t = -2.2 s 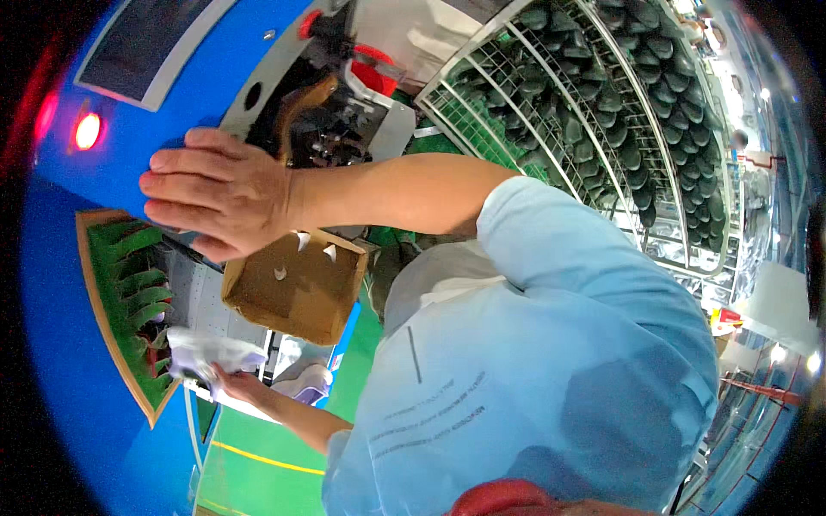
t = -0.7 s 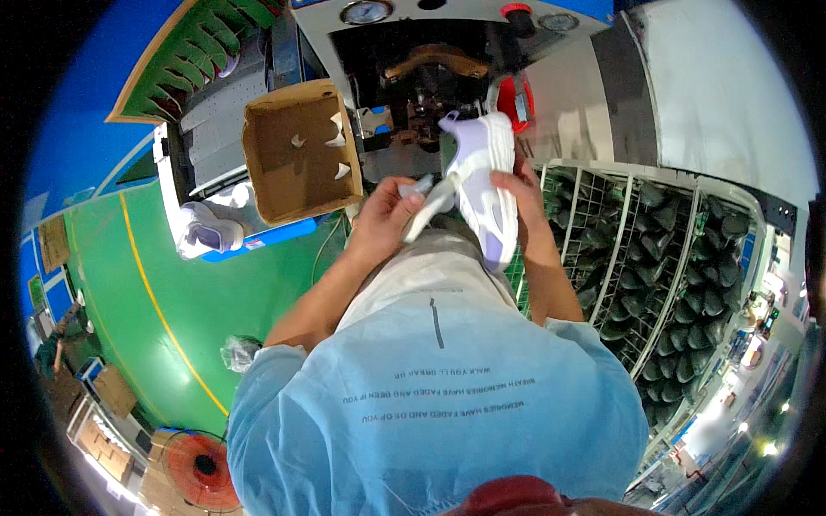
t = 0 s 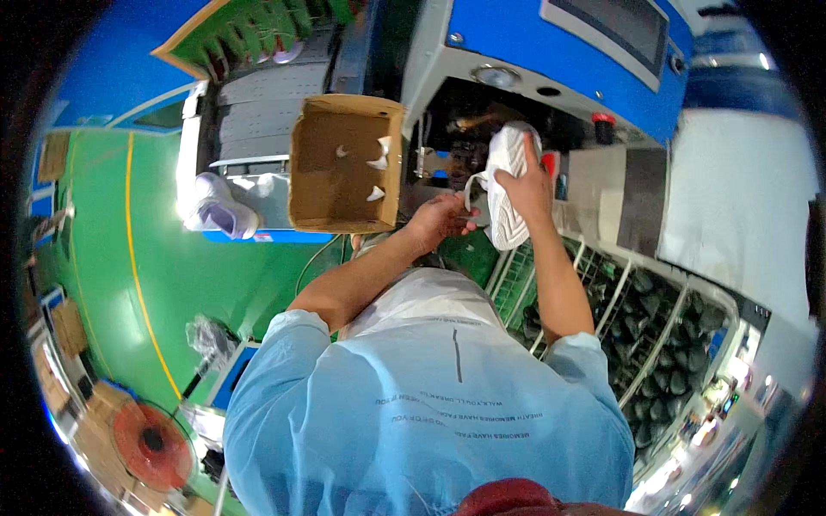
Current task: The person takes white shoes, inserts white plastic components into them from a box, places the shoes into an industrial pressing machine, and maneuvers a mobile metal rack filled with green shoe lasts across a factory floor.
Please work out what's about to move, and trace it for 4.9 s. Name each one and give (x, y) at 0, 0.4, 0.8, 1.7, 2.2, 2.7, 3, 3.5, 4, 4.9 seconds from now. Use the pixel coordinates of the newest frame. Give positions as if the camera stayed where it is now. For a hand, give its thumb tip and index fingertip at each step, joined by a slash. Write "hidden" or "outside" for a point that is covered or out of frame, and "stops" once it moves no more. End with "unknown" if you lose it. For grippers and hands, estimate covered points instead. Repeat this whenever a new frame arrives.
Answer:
white and lavender sneaker: (507, 187) (507, 194) (507, 251) (502, 190) (507, 176) (497, 249) (454, 270) (447, 244) (464, 252) (218, 228)
white and lavender sneaker: (219, 209) (219, 209) (219, 209) (219, 209) (219, 209) (219, 209) (219, 209) (219, 209) (219, 209) (249, 237)
green shoe last: hidden hidden (486, 212) hidden hidden (502, 176) (499, 192) (573, 352) (590, 382) hidden
left hand: (458, 193)/(469, 200) (405, 189)/(389, 187) (487, 274)/(478, 251) (482, 209)/(474, 225) (435, 211)/(437, 222) (470, 214)/(481, 253) (447, 255)/(448, 264) (439, 241)/(423, 226) (444, 259)/(435, 234) (243, 254)/(234, 256)
right hand: (498, 176)/(529, 137) (497, 191)/(527, 148) (519, 243)/(501, 221) (494, 183)/(519, 135) (494, 166)/(522, 132) (485, 277)/(505, 245) (494, 228)/(501, 210) (565, 371)/(564, 350) (582, 395)/(579, 391) (455, 249)/(458, 227)

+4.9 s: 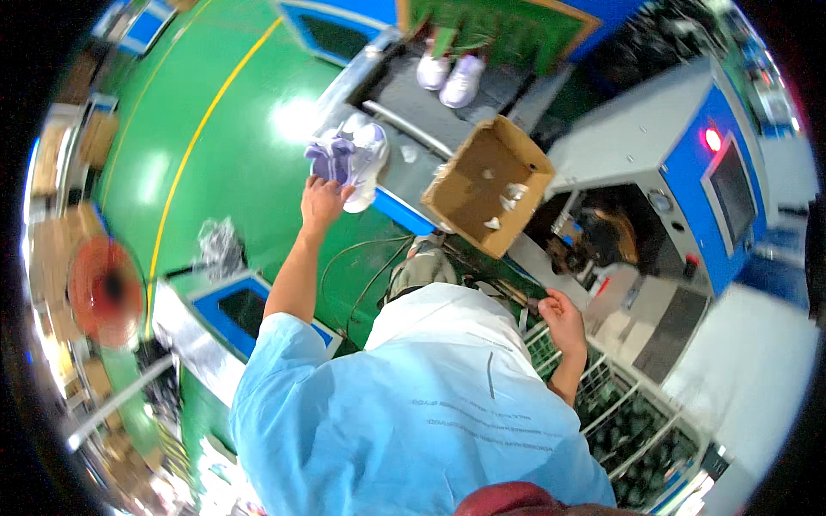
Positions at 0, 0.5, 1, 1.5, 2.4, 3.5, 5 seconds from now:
white and lavender sneaker: (343, 155) (228, 385) hidden hidden hidden hidden hidden
white and lavender sneaker: (360, 183) (244, 393) hidden hidden hidden hidden hidden
white and lavender sneaker: (461, 81) (461, 81) (461, 81) (458, 91) (571, 225) (571, 326) (598, 280)
left hand: (350, 192)/(337, 188) (237, 401)/(233, 410) (358, 200)/(349, 189) (467, 96)/(448, 83) (546, 244)/(543, 188) (563, 292)/(556, 280) (539, 241)/(532, 249)
right hand: (542, 304)/(547, 289) (543, 274)/(547, 254) (661, 184)/(682, 173) (643, 194)/(678, 193) (553, 259)/(620, 217) (573, 331)/(586, 295) (568, 287)/(608, 285)

